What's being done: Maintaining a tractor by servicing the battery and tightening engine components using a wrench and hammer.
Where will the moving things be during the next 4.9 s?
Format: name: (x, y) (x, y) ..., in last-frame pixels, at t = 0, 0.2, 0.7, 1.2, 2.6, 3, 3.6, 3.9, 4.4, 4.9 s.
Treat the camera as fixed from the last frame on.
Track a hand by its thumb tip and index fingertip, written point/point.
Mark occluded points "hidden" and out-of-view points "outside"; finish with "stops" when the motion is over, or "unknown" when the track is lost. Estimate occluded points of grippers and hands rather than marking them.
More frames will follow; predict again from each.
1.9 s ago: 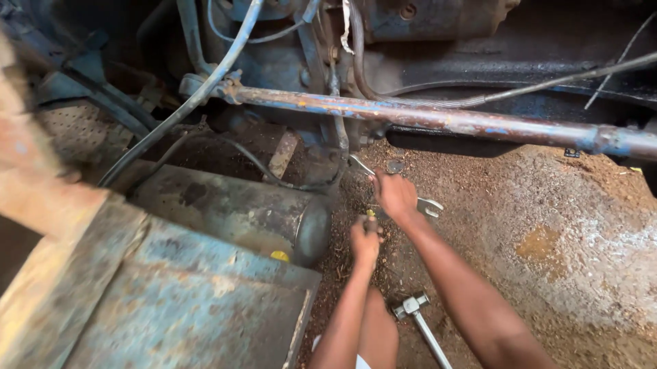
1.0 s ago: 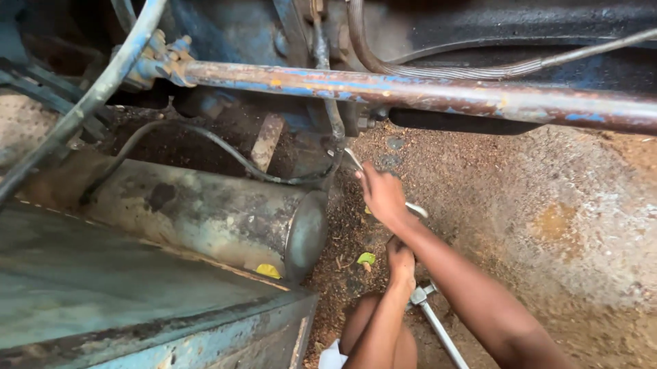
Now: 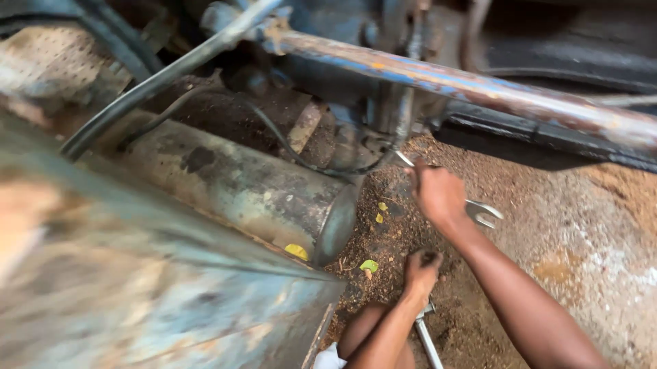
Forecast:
large double open-ended steel wrench: (447, 193) (455, 187) (444, 190) (443, 187) (449, 193) (441, 195) (437, 184) (440, 186) (427, 200) (414, 211)
left hand: (441, 254)/(441, 256) (459, 270)/(454, 266) (473, 270)/(467, 270) (480, 280)/(474, 277) (468, 263)/(468, 266) (479, 273)/(477, 277) (470, 264)/(469, 264) (456, 253)/(458, 256) (435, 237)/(454, 242) (417, 217)/(442, 225)
right hand: (409, 172)/(419, 167) (420, 166)/(429, 166) (410, 173)/(418, 169) (419, 173)/(416, 168) (415, 166)/(424, 159) (423, 181)/(419, 163) (431, 170)/(426, 167) (415, 169)/(420, 165) (405, 176)/(411, 177) (405, 200)/(410, 183)

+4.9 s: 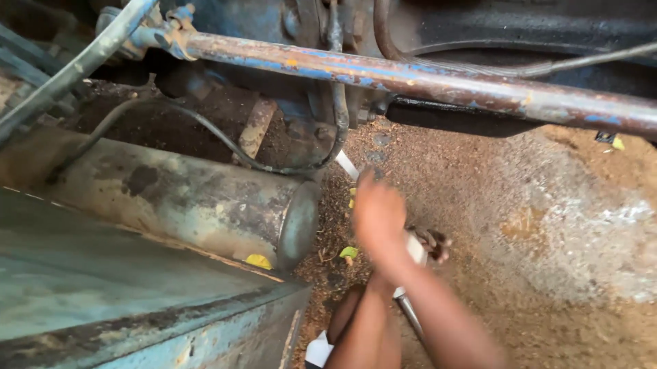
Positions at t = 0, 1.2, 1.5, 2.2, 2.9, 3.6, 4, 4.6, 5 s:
large double open-ended steel wrench: (381, 208) (401, 168) (406, 158) (409, 148) (405, 180) (358, 194) (394, 166) (470, 254) (415, 283)
left hand: (386, 212)/(412, 217) (345, 146)/(372, 156) (342, 137)/(375, 143) (347, 140)/(364, 135) (375, 163)/(392, 166) (339, 170)/(355, 180) (355, 157)/(372, 157) (355, 186)/(361, 187) (314, 138)/(288, 135)
right hand: (370, 198)/(374, 179) (444, 179)/(444, 178) (452, 170)/(452, 171) (485, 149)/(458, 142) (438, 200)/(434, 194) (368, 222)/(366, 214) (430, 176)/(429, 175) (517, 294)/(514, 291) (421, 289)/(424, 279)

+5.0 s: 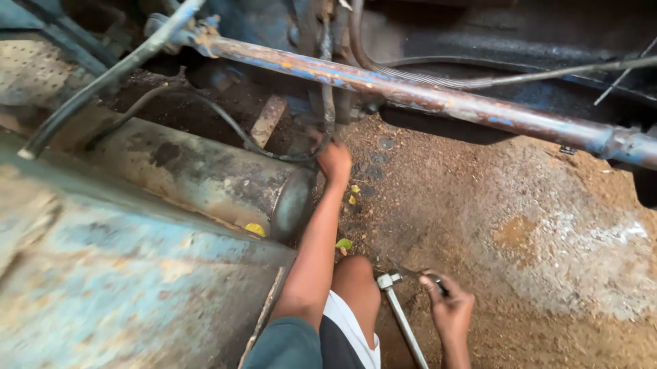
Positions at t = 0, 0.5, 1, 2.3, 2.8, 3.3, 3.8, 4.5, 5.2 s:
large double open-ended steel wrench: (418, 275) (434, 274) (429, 269) (436, 185) (415, 165) (415, 163) (416, 160) (412, 154) (413, 155)
left hand: (333, 134)/(310, 129) (350, 138)/(320, 128) (351, 134)/(324, 125) (344, 131)/(329, 134) (346, 131)/(325, 129) (340, 133)/(341, 140) (347, 134)/(333, 133) (346, 130)/(334, 136) (344, 131)/(326, 137)
right hand: (423, 280)/(427, 271) (444, 279)/(450, 272) (446, 271)/(450, 266) (495, 207)/(490, 210) (466, 177)/(463, 173) (467, 173)/(465, 166) (471, 168)/(467, 164) (464, 161)/(462, 154) (466, 165)/(464, 157)

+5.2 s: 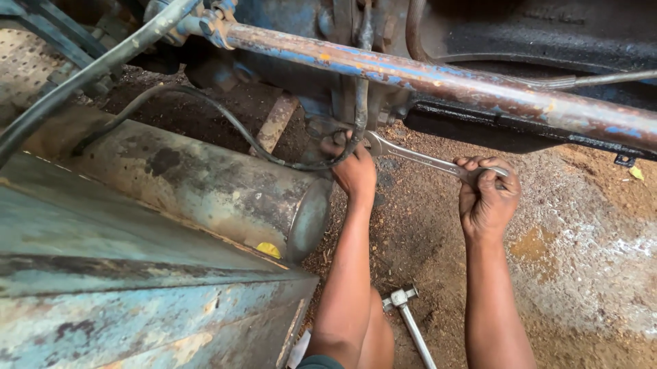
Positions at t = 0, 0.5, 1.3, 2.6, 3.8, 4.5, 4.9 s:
large double open-ended steel wrench: (431, 162) (430, 215) (446, 346) (433, 354) (431, 355) (429, 349) (435, 351)
left hand: (354, 132)/(334, 138) (347, 135)/(354, 146) (350, 137)/(335, 132) (341, 127)/(339, 138) (346, 137)/(329, 138) (327, 135)/(339, 147) (347, 147)/(331, 143)
right hand: (491, 175)/(487, 165) (478, 219)/(475, 219) (435, 309)/(441, 306) (421, 322)/(426, 322) (425, 318)/(431, 316) (430, 309)/(434, 307) (435, 313)/(437, 312)

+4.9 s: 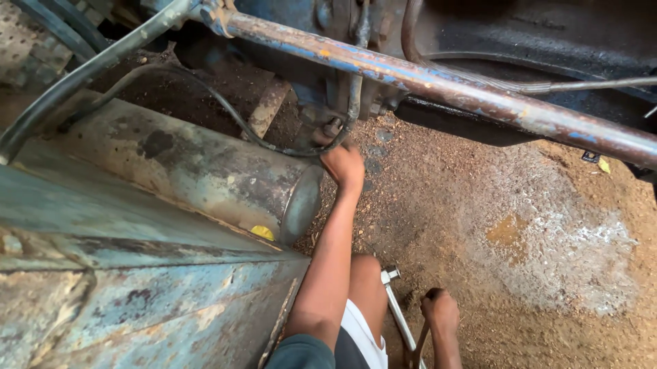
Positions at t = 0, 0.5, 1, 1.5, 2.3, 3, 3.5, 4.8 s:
large double open-ended steel wrench: (424, 333) (422, 331) (420, 326) (422, 326) (421, 328) (424, 314) stops
dark threaded metal bolt: hidden hidden hidden hidden (392, 173) (490, 263) (575, 246) outside
left hand: (344, 133)/(327, 128) (335, 120)/(333, 133) (335, 123)/(339, 130) (335, 124)/(334, 137) (370, 173)/(394, 173) (470, 252)/(482, 256) (473, 237)/(494, 247) (458, 286)/(453, 289)
right hand: (424, 297)/(426, 297) (420, 296)/(424, 297) (419, 293)/(422, 296) (423, 291)/(424, 292) (423, 295)/(425, 295) (507, 256)/(511, 253) (583, 243)/(585, 241) outside

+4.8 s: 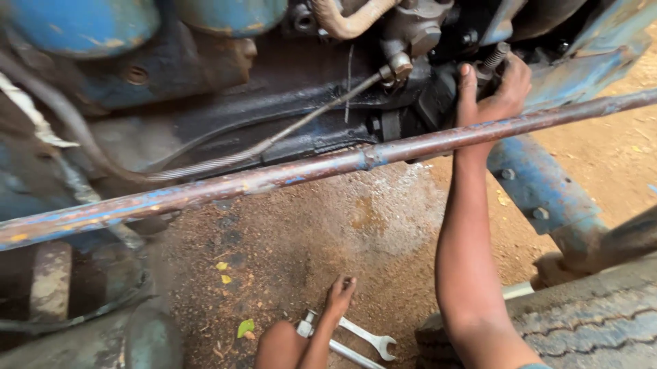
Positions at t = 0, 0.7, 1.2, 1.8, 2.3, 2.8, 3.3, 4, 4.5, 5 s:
large double open-ended steel wrench: (357, 330) (357, 330) (357, 330) (357, 330) (357, 330) (357, 330) (340, 318) (179, 303) (169, 288) (160, 274)
dark threaded metal bolt: (492, 63) hidden hidden outside outside outside outside hidden hidden hidden
left hand: (355, 279)/(355, 283) (230, 235)/(239, 233) (299, 254)/(305, 256) (286, 269)/(290, 269) (240, 271)/(248, 272) (230, 265)/(241, 268) (235, 266)/(240, 267) (219, 268)/(227, 263) (205, 257)/(214, 251) (226, 224)/(230, 220)

